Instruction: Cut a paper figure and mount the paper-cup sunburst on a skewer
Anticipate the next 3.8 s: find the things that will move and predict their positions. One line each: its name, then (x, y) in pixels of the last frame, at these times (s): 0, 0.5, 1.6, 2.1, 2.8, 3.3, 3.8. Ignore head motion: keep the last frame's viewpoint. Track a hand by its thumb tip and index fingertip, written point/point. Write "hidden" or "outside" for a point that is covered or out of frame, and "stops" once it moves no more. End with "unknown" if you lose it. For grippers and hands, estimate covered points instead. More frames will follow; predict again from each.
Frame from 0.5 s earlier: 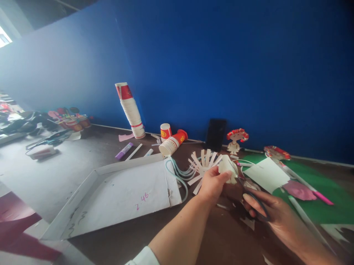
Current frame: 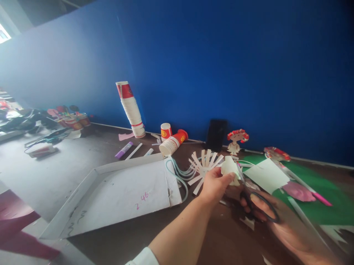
right hand: (249, 194)/(241, 199) (247, 194)/(241, 198) (244, 194)/(235, 191) (244, 194)/(238, 196) stops

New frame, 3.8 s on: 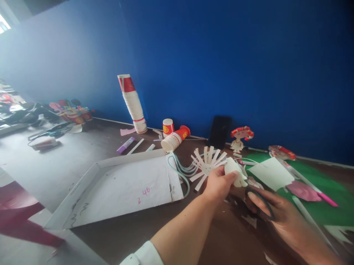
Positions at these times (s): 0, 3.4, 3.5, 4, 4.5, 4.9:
black-handled scissors: (248, 191) (268, 185) stops
white paper figure cutout: (236, 172) (237, 171) (242, 176) (249, 184) stops
left hand: (241, 170)/(236, 176) (244, 173)/(241, 173) (250, 178)/(246, 179) (259, 188)/(253, 189) (258, 184)/(253, 183) (260, 182)/(248, 184)
right hand: (246, 193)/(240, 192) (254, 187)/(252, 175) (257, 186)/(255, 174) (258, 190)/(259, 177) (252, 193)/(256, 180) (254, 190)/(257, 178)

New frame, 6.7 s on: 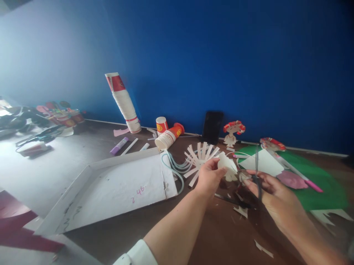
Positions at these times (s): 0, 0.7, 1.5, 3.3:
white paper figure cutout: (227, 166) (237, 173) (232, 169) (222, 158)
left hand: (231, 168)/(226, 161) (241, 174)/(235, 164) (245, 177)/(239, 172) (233, 166)/(228, 168)

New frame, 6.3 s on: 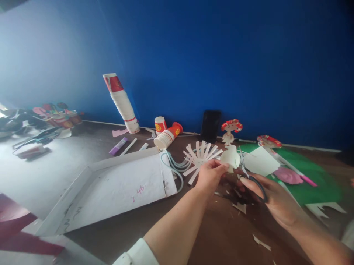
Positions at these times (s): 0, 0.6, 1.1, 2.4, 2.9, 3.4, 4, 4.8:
black-handled scissors: (247, 177) (239, 180) (240, 180) (238, 178) (247, 188) (239, 199) (233, 186) (233, 186)
white paper figure cutout: (230, 158) (227, 154) (226, 154) (225, 157) (209, 150) (214, 152) (218, 155) (234, 215)
white paper figure with drawn outline: hidden hidden hidden hidden (244, 178) (244, 178) (244, 178) (265, 182)
left hand: (231, 164)/(224, 168) (228, 159)/(220, 164) (229, 161)/(221, 165) (234, 163)/(220, 165) (215, 157)/(207, 158) (219, 160)/(211, 160) (221, 163)/(214, 162) (235, 225)/(231, 222)
right hand: (240, 178)/(237, 179) (236, 183)/(234, 187) (236, 182)/(234, 187) (235, 182)/(232, 184) (243, 194)/(252, 192) (267, 215)/(261, 210) (261, 182)/(251, 180) (274, 181)/(272, 186)

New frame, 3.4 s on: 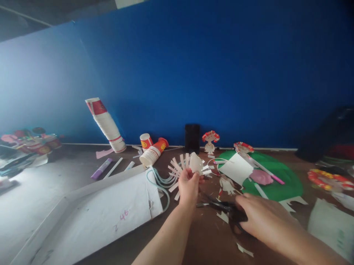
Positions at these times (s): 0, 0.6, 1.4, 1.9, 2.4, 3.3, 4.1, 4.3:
black-handled scissors: (224, 208) (217, 195) stops
white paper figure cutout: (195, 163) (200, 166) (218, 226) (218, 192) (208, 220) (211, 236) stops
white paper figure with drawn outline: (227, 185) (227, 185) (240, 187) (245, 198) (232, 203) (208, 212) (208, 215) (204, 211)
left hand: (201, 171)/(194, 172) (203, 174)/(197, 173) (219, 237)/(216, 234) (220, 200)/(216, 199) (204, 226)/(206, 228) (202, 201)/(198, 207) (207, 204)/(200, 206) (201, 201)/(196, 203)
right hand: (247, 220)/(242, 216) (239, 187)/(232, 187) (246, 185)/(247, 189) (253, 195)/(252, 200) (238, 197)/(240, 207) (213, 203)/(217, 216) (213, 206)/(217, 220) (217, 201)/(220, 211)

